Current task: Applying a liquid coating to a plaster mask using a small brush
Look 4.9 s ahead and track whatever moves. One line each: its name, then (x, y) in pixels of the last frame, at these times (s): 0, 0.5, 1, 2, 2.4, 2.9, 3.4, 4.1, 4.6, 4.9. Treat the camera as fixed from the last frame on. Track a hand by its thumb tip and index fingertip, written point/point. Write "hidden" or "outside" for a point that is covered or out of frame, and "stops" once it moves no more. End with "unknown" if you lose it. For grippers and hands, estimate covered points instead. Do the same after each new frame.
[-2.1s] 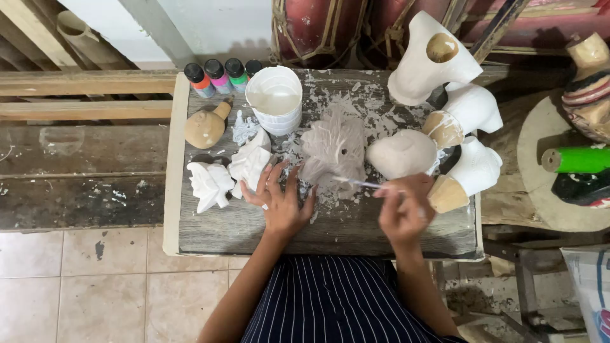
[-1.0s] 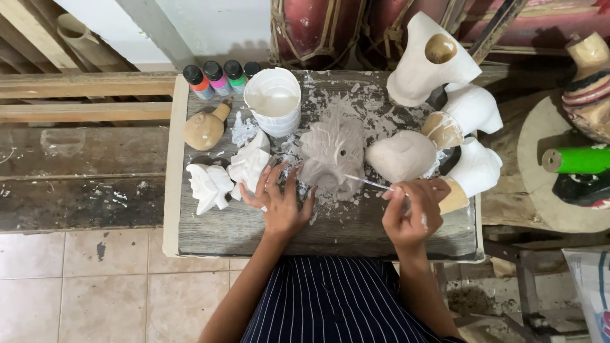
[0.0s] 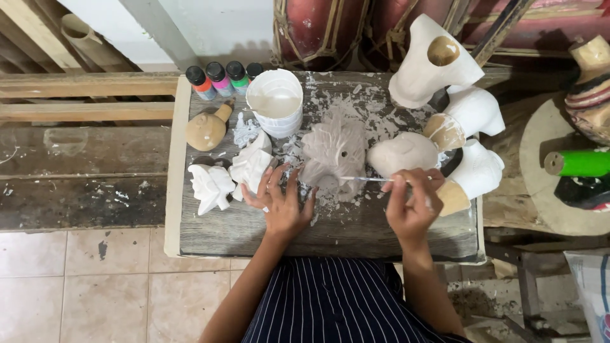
small thin paintbrush: (374, 179) (385, 167) (386, 162) (387, 151) (380, 155) (394, 142) (374, 153) (364, 132) (364, 118) (369, 117)
right hand: (400, 177)/(391, 184) (424, 167)/(414, 174) (422, 166)/(415, 166) (432, 144)/(420, 148) (419, 143)/(409, 150) (437, 136)/(427, 139) (414, 141)/(405, 148) (387, 113)/(380, 123) (388, 93)/(380, 107) (399, 97)/(391, 103)

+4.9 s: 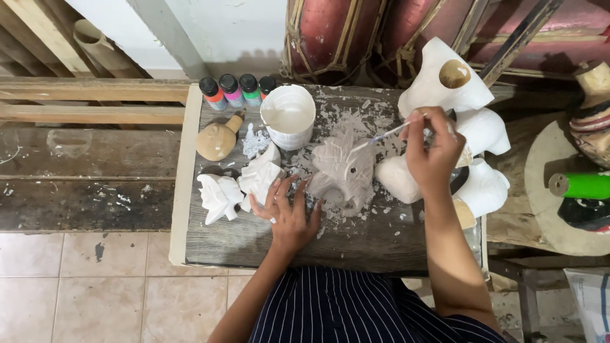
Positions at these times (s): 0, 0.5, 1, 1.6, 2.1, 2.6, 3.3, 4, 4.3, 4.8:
small thin paintbrush: (383, 135) (371, 129) (372, 120) (371, 115) (362, 124) (359, 142) (377, 140) (386, 132) (382, 129) (358, 147)
right hand: (415, 118)/(406, 123) (395, 104)/(388, 113) (400, 99)/(390, 107) (398, 96)/(388, 104) (394, 105)/(383, 115) (378, 126)/(370, 135) (409, 128)/(400, 131) (408, 123)/(399, 126) (417, 119)/(408, 118) (384, 128)/(377, 136)

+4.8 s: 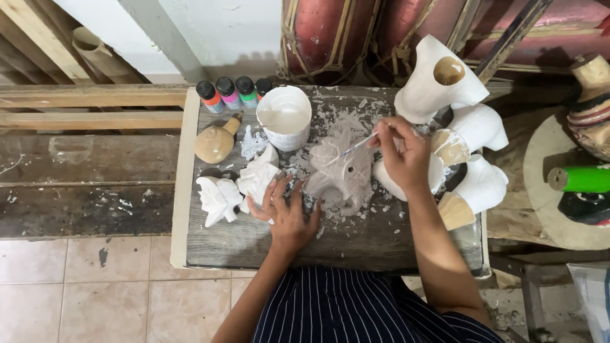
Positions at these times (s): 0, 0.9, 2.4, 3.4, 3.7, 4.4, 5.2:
small thin paintbrush: (355, 147) (366, 128) (351, 122) (375, 122) (381, 127) (391, 132) (369, 153)
right hand: (379, 127)/(373, 135) (386, 116)/(379, 122) (379, 108)/(370, 113) (407, 108)/(399, 114) (416, 115)/(408, 116) (436, 121)/(425, 125) (396, 138)/(387, 140)

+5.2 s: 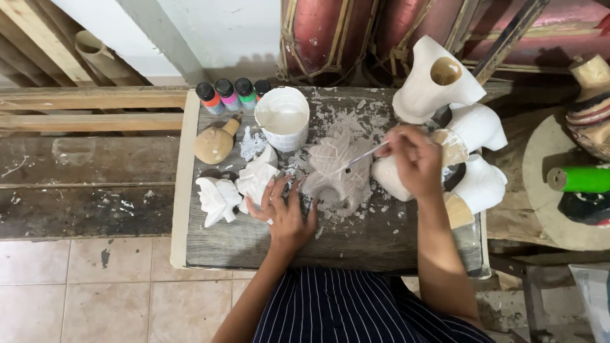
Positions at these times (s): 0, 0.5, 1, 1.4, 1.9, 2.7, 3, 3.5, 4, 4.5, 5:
small thin paintbrush: (366, 153) (384, 137) (358, 153) (369, 141) (386, 134) (370, 147) (371, 143) (364, 142) (379, 124) (358, 141) (376, 117)
right hand: (393, 138)/(384, 140) (420, 119)/(413, 124) (369, 124)/(366, 136) (394, 120)/(388, 129) (422, 119)/(414, 124) (406, 126)/(396, 132) (404, 126)/(395, 131) (397, 122)/(388, 128) (411, 116)/(402, 114) (385, 125)/(377, 130) (405, 107)/(396, 110)

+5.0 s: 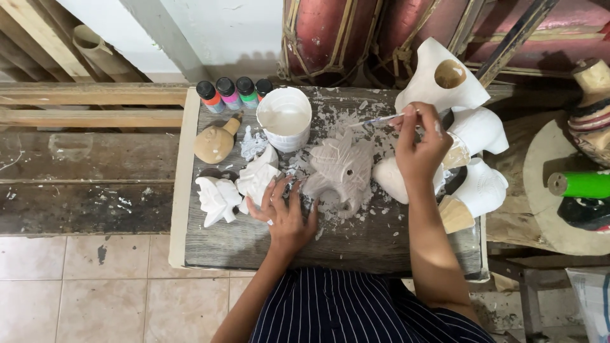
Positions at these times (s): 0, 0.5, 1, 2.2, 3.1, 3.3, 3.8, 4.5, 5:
small thin paintbrush: (379, 119) (350, 140) (350, 130) (347, 185) (350, 189) (342, 184) (347, 189) (385, 198) (383, 190)
right hand: (409, 110)/(400, 113) (374, 121)/(368, 127) (378, 112)/(369, 122) (365, 191)/(358, 191) (373, 200)/(364, 197) (359, 192)/(352, 190) (367, 201)/(361, 198) (414, 208)/(405, 205) (424, 196)/(414, 195)

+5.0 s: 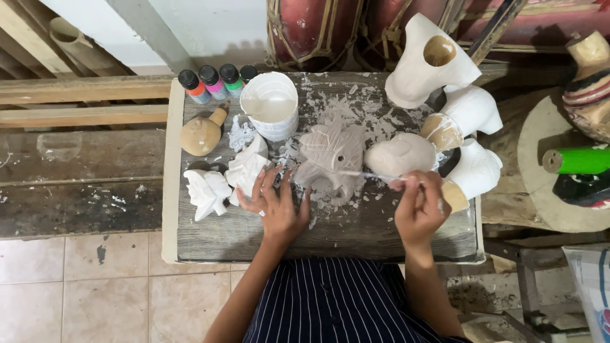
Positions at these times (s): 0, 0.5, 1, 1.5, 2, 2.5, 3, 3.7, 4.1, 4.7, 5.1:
small thin paintbrush: (374, 175) (383, 172) (395, 148) (374, 162) (390, 150) (378, 160) (382, 157) (376, 143) (387, 128) (391, 120) (377, 139)
right hand: (415, 179)/(405, 178) (425, 172)/(412, 172) (442, 150)/(429, 150) (409, 150)/(399, 155) (441, 149)/(430, 149) (421, 149)/(411, 152) (425, 146)/(414, 151) (413, 127)/(404, 130) (428, 121)/(418, 124) (433, 112)/(423, 114) (417, 127)/(407, 132)

